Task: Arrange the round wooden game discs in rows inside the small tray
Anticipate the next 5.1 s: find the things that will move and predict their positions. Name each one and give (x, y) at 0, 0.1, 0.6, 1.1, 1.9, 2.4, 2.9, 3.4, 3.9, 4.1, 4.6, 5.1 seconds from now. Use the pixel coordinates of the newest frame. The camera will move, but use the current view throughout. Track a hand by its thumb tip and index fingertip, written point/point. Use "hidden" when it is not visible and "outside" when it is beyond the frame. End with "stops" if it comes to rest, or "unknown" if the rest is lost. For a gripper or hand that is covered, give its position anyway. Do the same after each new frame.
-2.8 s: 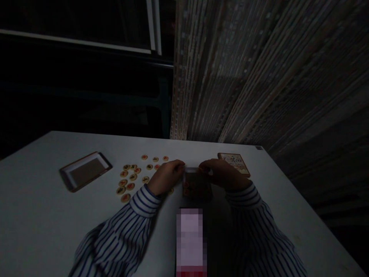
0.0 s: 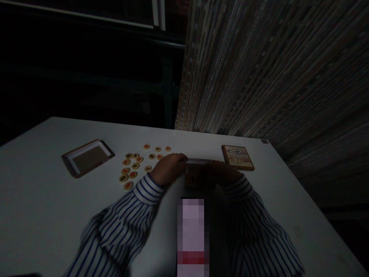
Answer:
left hand: (186, 163)/(188, 160) (186, 163)/(188, 160) (184, 160)/(186, 158) (176, 150)/(178, 147) (160, 140)/(161, 139) (146, 135)/(148, 134) (148, 135)/(150, 135) (148, 164)/(149, 160) (147, 171)/(147, 166) (146, 172)/(146, 168) (147, 175)/(146, 171) (150, 180)/(150, 173)
right hand: (203, 177)/(203, 177) (203, 177)/(203, 176) (211, 166)/(208, 166) (211, 158)/(209, 158) (210, 156)/(207, 156) (208, 155)/(205, 153) (206, 155)/(203, 151) (206, 154)/(203, 150) (184, 154)/(182, 149) (178, 157)/(176, 153) (179, 162)/(176, 158) (178, 165)/(177, 162)

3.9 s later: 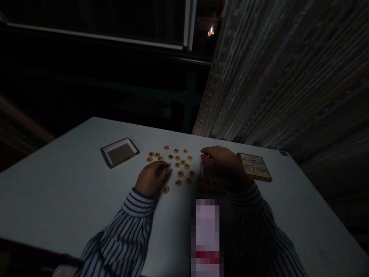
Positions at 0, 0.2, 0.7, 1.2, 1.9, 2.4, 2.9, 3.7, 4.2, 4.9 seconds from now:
round wooden disc with red character: hidden hidden hidden hidden (167, 176) (169, 173) (175, 170) (185, 173) (193, 176) (206, 182)
left hand: (169, 169)/(168, 165) (168, 170)/(166, 166) (167, 173)/(166, 169) (169, 177)/(169, 172) (168, 178)/(169, 173) (170, 174)/(171, 168) (176, 174)/(176, 166) (184, 178)/(183, 169) (193, 179)/(192, 169) (205, 179)/(202, 174)
right hand: (204, 157)/(201, 153) (198, 159)/(196, 155) (198, 164)/(195, 160) (197, 167)/(195, 164) (197, 168)/(194, 164) (198, 169)/(194, 164) (197, 169)/(194, 165) (194, 169)/(191, 167) (212, 175)/(208, 172) (216, 179)/(212, 176)

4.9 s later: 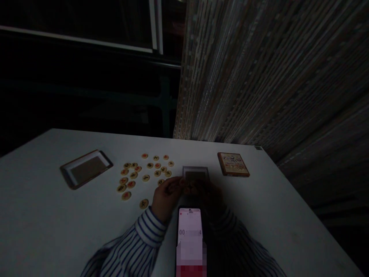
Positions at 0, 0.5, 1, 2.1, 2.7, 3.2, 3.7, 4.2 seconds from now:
round wooden disc with red character: (186, 189) hidden hidden (188, 186) (187, 185) (187, 184) (189, 186) (202, 178)
left hand: (184, 186)/(182, 180) (188, 191)/(189, 184) (187, 190)/(187, 184) (185, 186)/(187, 183) (186, 186)/(186, 180) (186, 186)/(186, 180) (187, 188)/(188, 182) (183, 188)/(185, 182)
right hand: (196, 184)/(193, 180) (192, 187)/(188, 184) (192, 186)/(189, 182) (190, 188)/(187, 183) (190, 189)/(187, 183) (190, 189)/(185, 182) (189, 190)/(186, 181) (202, 183)/(200, 174)

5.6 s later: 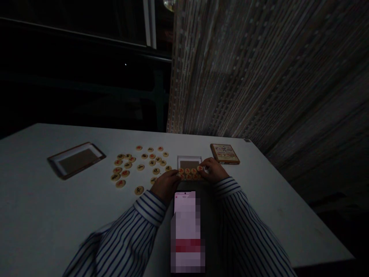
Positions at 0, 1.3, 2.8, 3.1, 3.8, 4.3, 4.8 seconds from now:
left hand: (178, 180)/(182, 181) (178, 181)/(182, 181) (178, 181)/(182, 181) (178, 181)/(182, 180) (178, 181)/(182, 181) (180, 179)/(182, 178) (178, 174)/(180, 172)
right hand: (200, 171)/(199, 167) (201, 170)/(199, 166) (202, 171)/(198, 168) (203, 170)/(199, 165) (205, 169)/(201, 162) (205, 166)/(202, 160) (205, 162)/(203, 159)

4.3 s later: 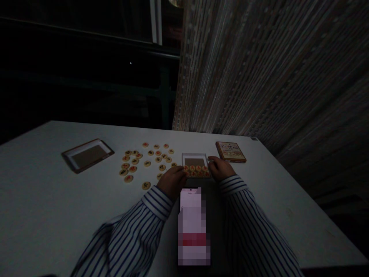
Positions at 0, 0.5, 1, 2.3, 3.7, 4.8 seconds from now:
left hand: (185, 176)/(187, 175) (184, 171)/(185, 168) (169, 170)/(172, 169) (128, 182)/(127, 175) (128, 179)/(128, 172) (132, 180)/(130, 168)
right hand: (211, 163)/(208, 158) (210, 160)/(209, 157) (211, 158)/(208, 155) (156, 167)/(155, 166) (154, 168)/(153, 164) (174, 159)/(171, 154)

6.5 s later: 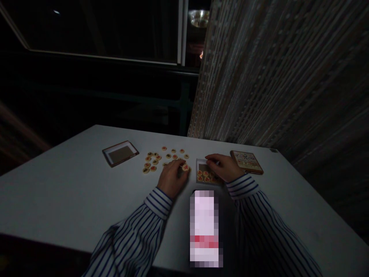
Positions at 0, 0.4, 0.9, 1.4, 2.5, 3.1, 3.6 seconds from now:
round wooden disc with red character: (185, 167) (193, 163) (200, 162) (201, 163) (201, 163) (203, 162) (211, 160)
left hand: (186, 171)/(186, 163) (194, 167)/(194, 158) (201, 165)/(199, 157) (202, 166)/(200, 159) (200, 162)/(198, 160) (200, 164)/(199, 162) (197, 170)/(200, 167)

